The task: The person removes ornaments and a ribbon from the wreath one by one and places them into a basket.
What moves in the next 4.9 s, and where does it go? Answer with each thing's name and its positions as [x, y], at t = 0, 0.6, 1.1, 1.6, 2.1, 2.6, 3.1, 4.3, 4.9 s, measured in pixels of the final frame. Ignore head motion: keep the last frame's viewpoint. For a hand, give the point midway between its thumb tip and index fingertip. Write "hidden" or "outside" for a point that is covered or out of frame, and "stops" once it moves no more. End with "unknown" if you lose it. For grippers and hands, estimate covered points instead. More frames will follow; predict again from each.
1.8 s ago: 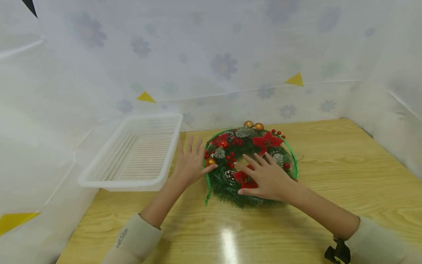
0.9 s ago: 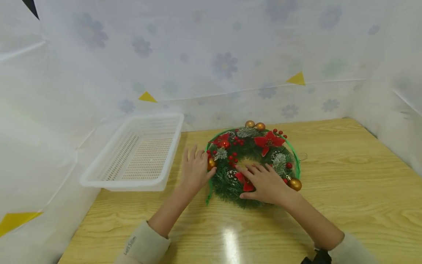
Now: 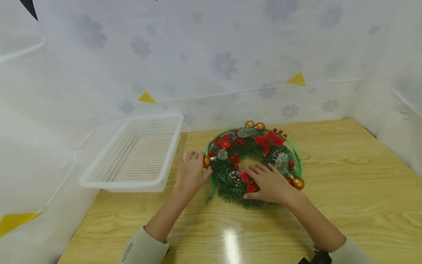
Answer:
gold ball ornament: [206, 161] [210, 158] [212, 157] [213, 156] [213, 155] [211, 151] [190, 138] [151, 145] [156, 154]
left hand: [209, 161] [213, 159] [216, 157] [217, 156] [217, 154] [215, 150] [194, 137] [153, 145] [158, 155]

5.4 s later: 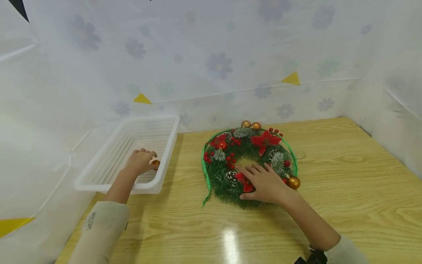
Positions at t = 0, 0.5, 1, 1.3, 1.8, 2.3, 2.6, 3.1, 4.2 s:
gold ball ornament: [155, 164] [162, 155] stops
left hand: [159, 163] [156, 151] [177, 134] [200, 130] [221, 140] [226, 146] [226, 149] [225, 148] [221, 143]

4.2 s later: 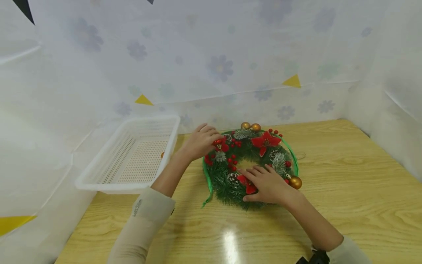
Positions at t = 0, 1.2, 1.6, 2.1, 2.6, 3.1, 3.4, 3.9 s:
red ball ornament: [218, 142] [183, 135] [153, 139] [150, 152] [153, 160] [158, 165] [158, 165] hidden
left hand: [221, 143] [186, 136] [158, 140] [154, 152] [156, 161] [157, 156] [163, 144] [204, 150]

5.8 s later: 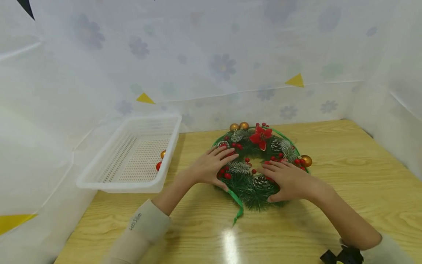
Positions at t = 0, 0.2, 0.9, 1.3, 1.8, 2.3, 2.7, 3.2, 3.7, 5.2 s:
gold ball ornament: [244, 127] [244, 127] [233, 128] [228, 131] [228, 131] [225, 132] [217, 140] [217, 139] [218, 140] [219, 132]
gold ball ornament: [234, 128] [234, 128] [225, 132] [221, 135] [221, 135] [219, 137] [214, 148] stops
left hand: [236, 173] [231, 175] [245, 183] [253, 183] [237, 175] [240, 177] [251, 184] [232, 157] [221, 140] [220, 133]
right hand: [263, 185] [256, 189] [274, 184] [283, 180] [273, 184] [279, 182] [288, 176] [274, 167] [269, 176] [270, 176]

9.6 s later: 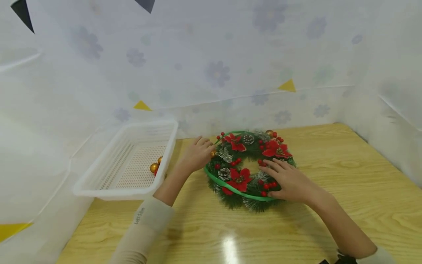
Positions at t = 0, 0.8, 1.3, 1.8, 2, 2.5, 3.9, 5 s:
gold ball ornament: [212, 154] [213, 153] [213, 150] [213, 147] [202, 144] [167, 145] [147, 164] [148, 178]
left hand: [216, 151] [218, 153] [223, 150] [216, 144] [205, 142] [171, 145] [150, 165] [160, 154]

